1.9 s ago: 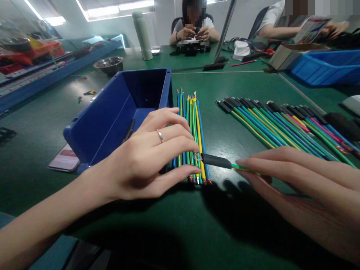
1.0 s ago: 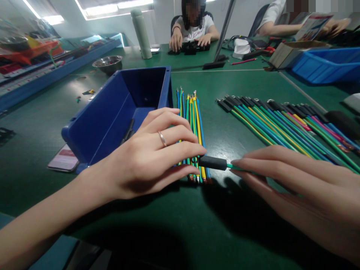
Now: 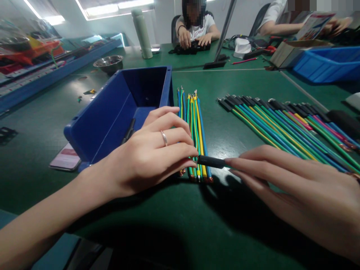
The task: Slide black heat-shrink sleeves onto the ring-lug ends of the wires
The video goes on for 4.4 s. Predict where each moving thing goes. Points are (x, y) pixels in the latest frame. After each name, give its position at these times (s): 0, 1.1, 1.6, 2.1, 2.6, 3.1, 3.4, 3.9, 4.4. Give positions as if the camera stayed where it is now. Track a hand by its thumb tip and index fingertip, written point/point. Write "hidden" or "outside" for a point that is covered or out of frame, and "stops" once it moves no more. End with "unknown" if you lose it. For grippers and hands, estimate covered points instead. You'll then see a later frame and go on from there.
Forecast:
green-yellow wire with black sleeve: (227, 165) (231, 168) (235, 173) (240, 168) (240, 146) (255, 165) (252, 164) (252, 164) (244, 152)
left hand: (193, 153)/(195, 161) (189, 154)/(194, 158) (185, 147)/(186, 154) (183, 142)/(194, 131) (228, 219)/(238, 209) (225, 211)/(228, 196) stops
right hand: (247, 169)/(226, 169) (242, 172)/(246, 193) (238, 179)/(244, 193) (235, 177)/(262, 196) (233, 149)/(252, 162) (229, 141)/(251, 157) (233, 159)/(263, 176) (237, 160)/(256, 176) (234, 154)/(259, 172)

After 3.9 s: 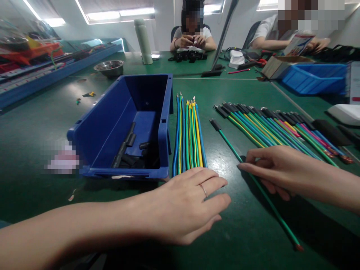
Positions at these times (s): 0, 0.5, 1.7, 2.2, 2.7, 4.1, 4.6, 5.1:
green-yellow wire with black sleeve: (247, 169) (240, 157) (244, 134) (246, 134) (249, 135) stops
blue wire with ring lug: (201, 138) (201, 138) (201, 138) (201, 138) (201, 138) (201, 138) (203, 140) (213, 144)
left hand: (224, 216)/(226, 202) (222, 214)/(226, 200) (222, 215)/(226, 200) (223, 215)/(227, 200) (226, 226)/(223, 226) (225, 266)/(221, 254) (230, 266)/(221, 255) (225, 268)/(218, 257)
right hand: (233, 164)/(251, 181) (231, 159)/(254, 176) (242, 145)/(243, 148) (243, 144)/(246, 146) (230, 154)/(222, 151) (213, 187)/(201, 183) (213, 181)/(207, 181) (224, 168)/(224, 172)

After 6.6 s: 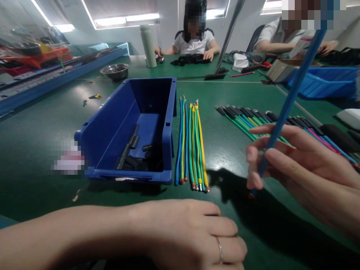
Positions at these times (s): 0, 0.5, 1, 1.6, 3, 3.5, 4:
blue wire with ring lug: (291, 99) (202, 143) (226, 185) (232, 214) (236, 173) (243, 167) (236, 168)
right hand: (262, 148)/(247, 135) (247, 197)/(225, 181) (235, 198)/(225, 198) (237, 218)/(253, 238) (240, 181)/(228, 179) (246, 173)/(227, 164) (245, 174)/(230, 172)

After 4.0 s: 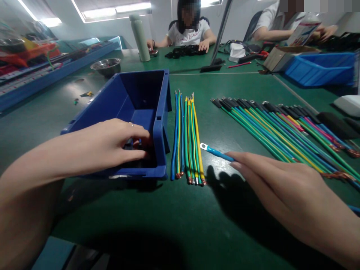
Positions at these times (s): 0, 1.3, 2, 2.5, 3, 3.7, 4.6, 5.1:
blue wire with ring lug: (232, 160) (242, 165) (245, 168) (244, 173) (243, 176) (237, 177) (236, 171) (236, 170)
black heat-shrink sleeve: hidden hidden (197, 155) hidden hidden (200, 170) (201, 164) (202, 163)
right hand: (239, 166)/(225, 164) (237, 163)/(229, 171) (244, 167)/(228, 171) (243, 169)/(224, 171) (247, 174)/(227, 175) (247, 171)/(223, 173) (247, 169)/(228, 170) (246, 168)/(226, 172)

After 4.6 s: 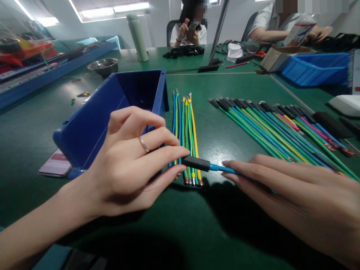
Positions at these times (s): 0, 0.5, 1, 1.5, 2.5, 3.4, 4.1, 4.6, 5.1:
blue wire with ring lug: (232, 170) (232, 170) (229, 173) (225, 179) (232, 178) (226, 175) (232, 183) (234, 184) (229, 185)
black heat-shrink sleeve: (196, 164) (198, 163) (199, 168) (204, 176) (210, 172) (209, 173) (207, 179) (209, 179) (210, 181)
left hand: (178, 156)/(183, 153) (181, 159)/(186, 154) (182, 160)/(188, 161) (190, 167)/(193, 168) (185, 160)/(187, 163) (179, 157)/(186, 163) (185, 162)/(186, 165) (191, 173)/(188, 169) (191, 173)/(189, 173)
right hand: (242, 168)/(224, 170) (242, 167)/(222, 171) (233, 171)/(223, 177) (230, 177)/(224, 188) (232, 177)/(220, 179) (230, 179)/(220, 186) (229, 188)/(222, 186) (229, 189)/(218, 181) (227, 184)/(220, 184)

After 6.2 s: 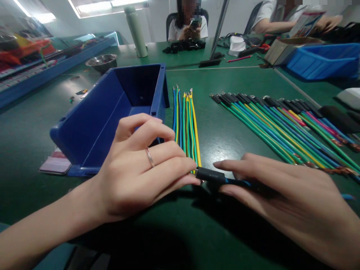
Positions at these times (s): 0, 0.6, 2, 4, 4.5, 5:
blue wire with ring lug: (236, 182) (238, 181) (258, 182) (237, 140) (238, 133) (242, 127)
black heat-shrink sleeve: (210, 175) (210, 175) (218, 122) (213, 100) (212, 99) (211, 98)
left hand: (194, 170)/(190, 168) (187, 162)/(197, 163) (219, 220)/(217, 208) (216, 194)/(214, 189) (216, 194)/(214, 190) (212, 195)/(217, 189)
right hand: (224, 183)/(214, 175) (232, 180)/(214, 178) (225, 149)/(253, 168) (253, 180)/(251, 174) (242, 154)/(247, 156) (249, 141)/(251, 146)

